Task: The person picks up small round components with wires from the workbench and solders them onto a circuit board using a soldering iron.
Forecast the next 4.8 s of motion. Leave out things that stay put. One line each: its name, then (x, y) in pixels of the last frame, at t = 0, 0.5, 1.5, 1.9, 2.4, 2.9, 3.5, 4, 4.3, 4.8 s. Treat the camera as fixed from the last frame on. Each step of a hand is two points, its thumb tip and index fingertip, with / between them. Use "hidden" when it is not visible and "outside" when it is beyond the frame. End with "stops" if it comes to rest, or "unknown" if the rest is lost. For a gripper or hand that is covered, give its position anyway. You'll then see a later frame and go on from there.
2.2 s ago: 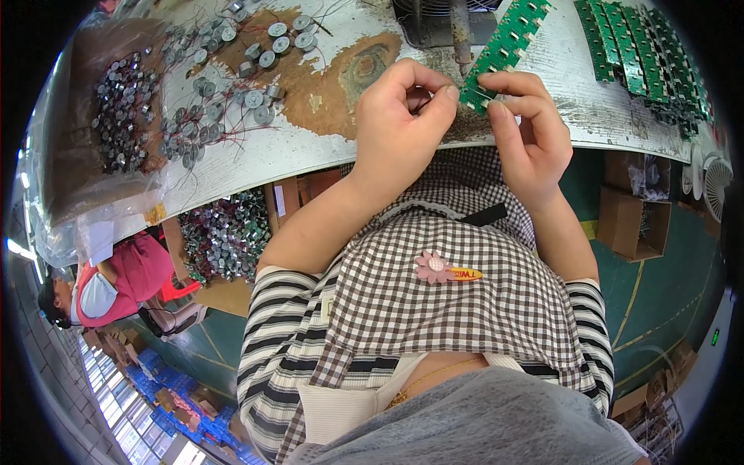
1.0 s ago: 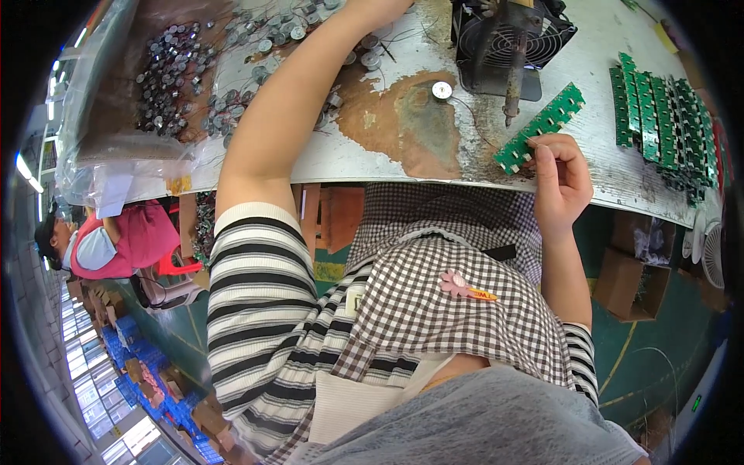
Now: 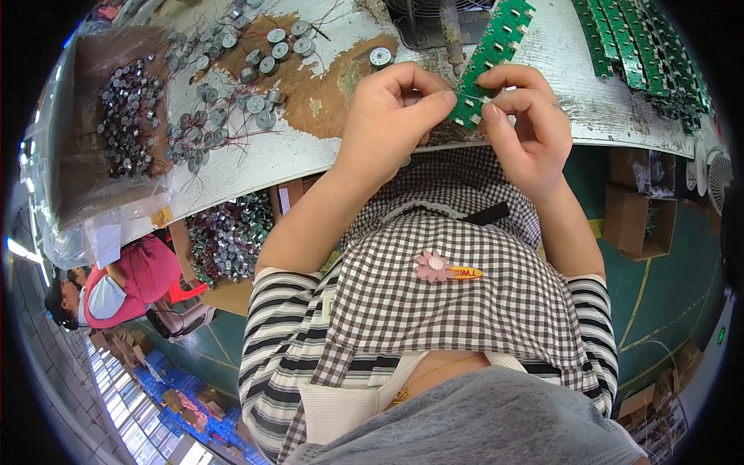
green circuit board strip: (494, 55) (490, 50) (493, 68) (484, 81) (480, 78) (481, 73) (479, 67) (479, 70) stops
thin solder wire: (477, 99) (477, 82) hidden hidden (484, 90) (475, 93) (470, 86) (472, 101) (467, 83) (471, 91)
round silver wired component: (406, 160) (407, 148) (373, 93) (358, 70) stops
left hand: (453, 100)/(445, 99) (453, 83)/(444, 84) (453, 108)/(443, 106) outside (376, 74)/(383, 74) (441, 95)/(440, 95) (443, 87)/(450, 93) (445, 96)/(446, 100) (446, 85)/(446, 96) (447, 93)/(444, 98)
right hand: (487, 108)/(494, 107) (487, 93)/(494, 94) (487, 105)/(494, 103) (501, 91)/(500, 93) (494, 99)/(498, 97) (486, 101)/(494, 103) (485, 95)/(491, 96) (483, 105)/(491, 103) stops

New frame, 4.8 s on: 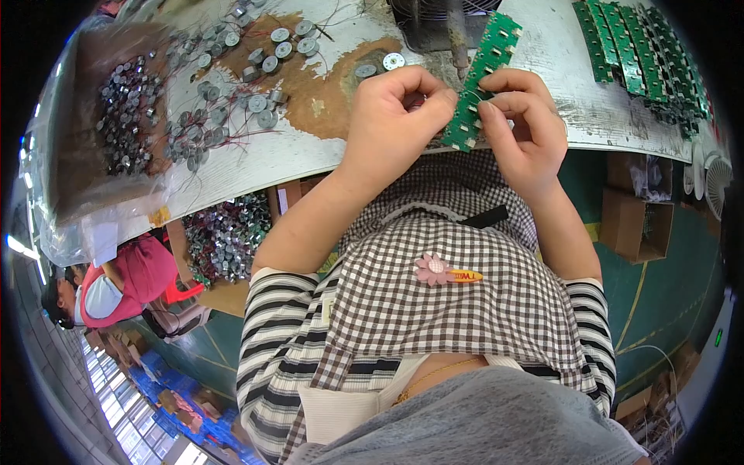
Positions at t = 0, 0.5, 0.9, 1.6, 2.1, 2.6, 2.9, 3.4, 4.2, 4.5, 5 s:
green circuit board strip: (482, 79) (486, 106) (478, 103) (478, 103) (473, 99) (474, 97) (468, 98) (474, 91) (475, 92) (471, 95) (471, 113)
thin solder wire: (475, 95) (497, 89) (492, 89) (490, 88) (486, 96) (483, 89) (470, 98) (471, 96) (472, 89) (466, 97) hidden
round silver wired component: (394, 62) (401, 78) (407, 90) (409, 87) (409, 87) (409, 87) hidden hidden hidden hidden (414, 87)
round silver wired component: hidden hidden (372, 91) (370, 90) hidden hidden hidden hidden hidden hidden (391, 92)
left hand: (452, 96)/(449, 102) (462, 117)/(454, 114) (306, 29)/(311, 21) (253, 13)/(251, 10) (375, 86)/(387, 80) (372, 85)/(389, 73) (429, 93)/(430, 94) (454, 96)/(449, 96) (453, 88)/(446, 90) (451, 94)/(445, 94) (307, 25)/(293, 18)
right hand: (484, 107)/(491, 106) (507, 99)/(510, 100) (507, 96)/(505, 98) (504, 95)/(505, 98) (497, 106)/(500, 102) (489, 101)/(494, 99) (483, 108)/(492, 106) (485, 108)/(494, 105) (483, 102)/(491, 102) (477, 106)/(486, 104) (507, 92)/(506, 93)

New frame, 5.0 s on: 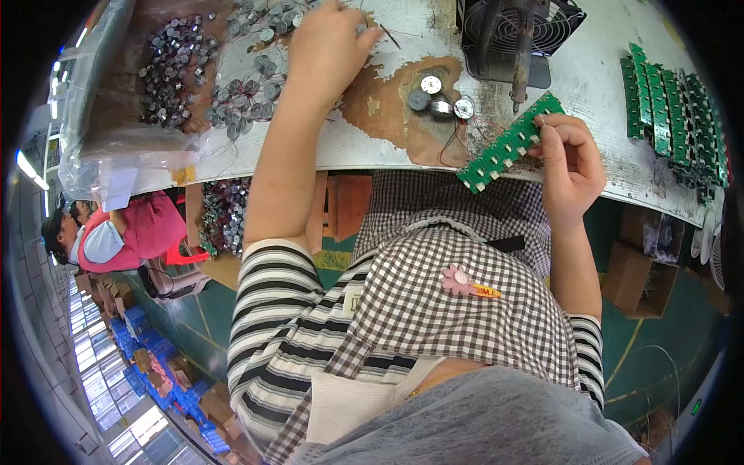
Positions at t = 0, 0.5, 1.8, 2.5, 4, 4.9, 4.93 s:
green circuit board strip: (511, 143) (509, 142) (507, 136) (509, 143) (510, 152) (493, 150) (492, 150)
left hand: (374, 27)/(363, 17) (365, 70)/(368, 49) (496, 123)/(490, 119) (498, 130)/(494, 128) (471, 84)/(465, 72) (463, 122)/(459, 122) (470, 129)/(466, 129)
right hand: (547, 130)/(545, 131) (541, 127)/(541, 128) (524, 140)/(531, 139) (524, 145)/(532, 144) (546, 127)/(549, 126) (526, 133)/(533, 134) (524, 135)/(531, 135)

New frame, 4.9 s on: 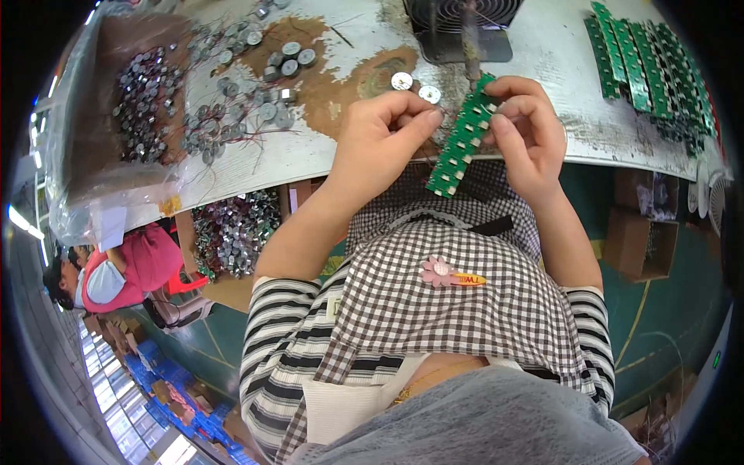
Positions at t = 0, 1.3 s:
left hand: (437, 116)/(434, 117) (462, 111)/(458, 106)

